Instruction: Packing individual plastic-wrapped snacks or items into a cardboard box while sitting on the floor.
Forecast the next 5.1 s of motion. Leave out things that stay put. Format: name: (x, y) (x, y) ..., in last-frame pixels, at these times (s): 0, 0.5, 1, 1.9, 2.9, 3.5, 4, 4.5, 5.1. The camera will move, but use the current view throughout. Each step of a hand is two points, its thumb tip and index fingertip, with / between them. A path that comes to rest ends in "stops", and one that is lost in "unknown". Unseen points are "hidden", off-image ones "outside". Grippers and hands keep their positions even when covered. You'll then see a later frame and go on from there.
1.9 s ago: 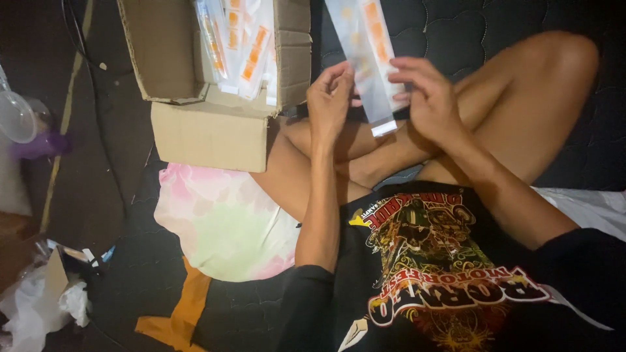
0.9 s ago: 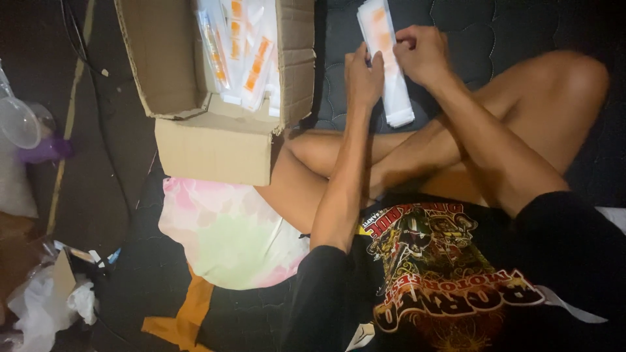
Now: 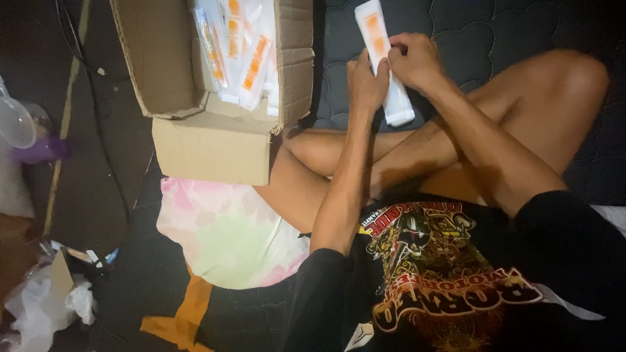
clear plastic sleeve with orange print: hidden hidden (264, 52) (390, 75) (383, 76) (386, 74) (386, 75) (386, 75) (378, 90)
open cardboard box: (217, 80) (217, 80) (228, 87) (217, 76) stops
left hand: (382, 60)/(380, 60) (249, 58)/(254, 48) (291, 79)/(281, 79) (347, 107)/(345, 109) (314, 101)/(318, 96) (313, 102)/(322, 107) (310, 103)/(318, 96) (309, 106)/(316, 100) (380, 105)/(369, 62)
right hand: (394, 50)/(388, 43) (292, 57)/(303, 10) (313, 82)/(324, 19) (428, 44)/(432, 43) (453, 49)/(437, 52) (458, 44)/(445, 45) (456, 44)/(450, 41) (455, 43)/(451, 42) (413, 84)/(409, 83)

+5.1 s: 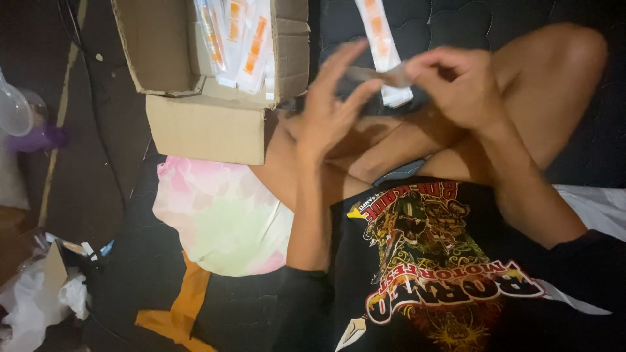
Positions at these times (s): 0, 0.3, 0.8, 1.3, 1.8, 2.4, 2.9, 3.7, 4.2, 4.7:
clear plastic sleeve with orange print: (377, 75) (398, 87) (398, 75) (395, 79) (390, 78) (388, 84) (386, 73) (373, 96) (361, 79) (389, 72)
left hand: (378, 86)/(367, 44) (392, 91)/(399, 95) (350, 102)/(356, 94) (348, 102)/(355, 98) (347, 106)/(354, 100) (383, 94)/(388, 97) (338, 100)/(342, 101) (322, 73)/(329, 78) (301, 60)/(294, 53) (383, 54)/(390, 49)
right hand: (412, 68)/(408, 68) (439, 43)/(438, 47) (464, 25)/(462, 32) (405, 60)/(389, 60) (439, 32)/(423, 33) (432, 36)/(415, 37) (450, 23)/(433, 24) (382, 91)/(403, 103) (420, 75)/(417, 99) (413, 78)/(406, 51)

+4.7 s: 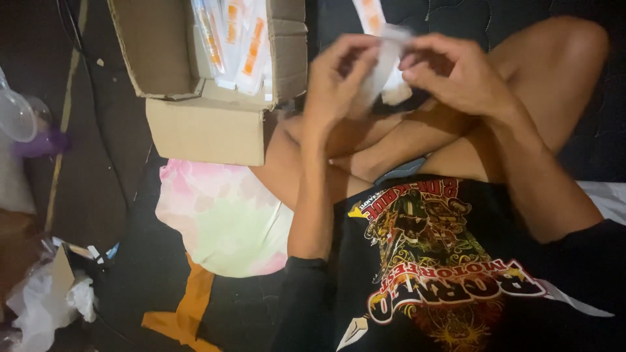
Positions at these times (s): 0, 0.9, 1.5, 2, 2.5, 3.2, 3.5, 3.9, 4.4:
clear plastic sleeve with orange print: (381, 70) (514, 5) (418, 53) (398, 32) (386, 52) (384, 50) (375, 53) (361, 50) (359, 53)
left hand: (374, 53)/(381, 47) outside/(515, 9) (386, 83)/(392, 89) (346, 73)/(355, 77) (329, 86)/(338, 86) (316, 79)/(323, 80) (306, 77)/(311, 76) (300, 80)/(296, 66) (293, 84)/(294, 77)
right hand: (406, 76)/(397, 48) outside outside (424, 19)/(426, 27) (398, 28)/(386, 36) (406, 25)/(401, 38) (408, 21)/(411, 40) (397, 22)/(401, 40) (412, 13)/(393, 30)

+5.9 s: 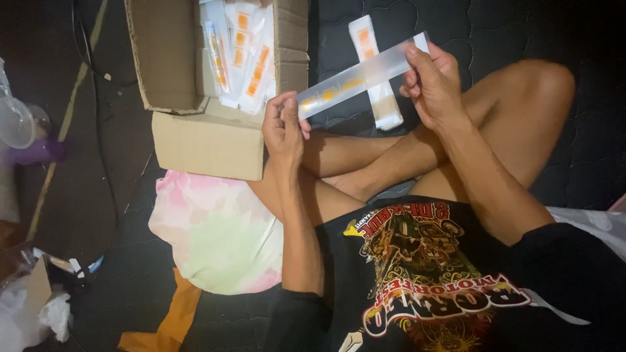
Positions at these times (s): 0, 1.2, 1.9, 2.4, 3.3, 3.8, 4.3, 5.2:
clear plastic sleeve with orange print: (360, 77) (379, 87) (382, 84) (365, 111) (332, 97) (339, 118) (363, 93) (359, 100)
left hand: (291, 100)/(297, 96) (373, 95)/(373, 76) (345, 119)/(352, 119) (341, 88)/(363, 77) (268, 107)/(278, 73) (347, 105)/(357, 95) (314, 112)/(323, 104) (314, 115)/(322, 104)
right hand: (409, 47)/(401, 49) (383, 83)/(382, 75) (421, 32)/(427, 31) (358, 73)/(371, 101) (379, 96)/(374, 92) (384, 96)/(380, 97) (403, 78)/(397, 81) (398, 77)/(394, 76)

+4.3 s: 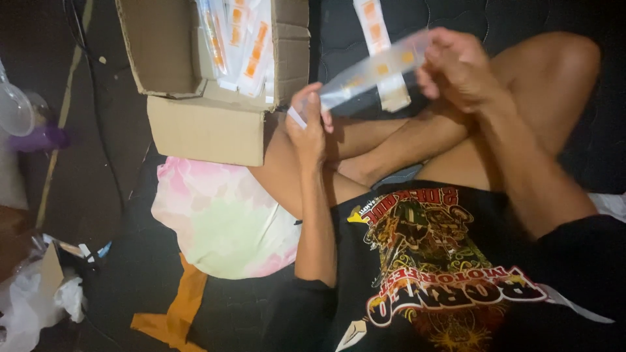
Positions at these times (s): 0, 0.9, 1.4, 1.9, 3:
clear plastic sleeve with orange print: (366, 75) (362, 82) (377, 73) (471, 43) (411, 61)
left hand: (314, 97)/(324, 88) (315, 100)/(323, 88) (324, 93)/(333, 86) (402, 57)/(408, 40) (345, 89)/(353, 79)
right hand: (410, 58)/(403, 60) (404, 56)/(400, 55) (430, 40)/(417, 46) (586, 10)/(540, 6) (493, 7)/(473, 15)

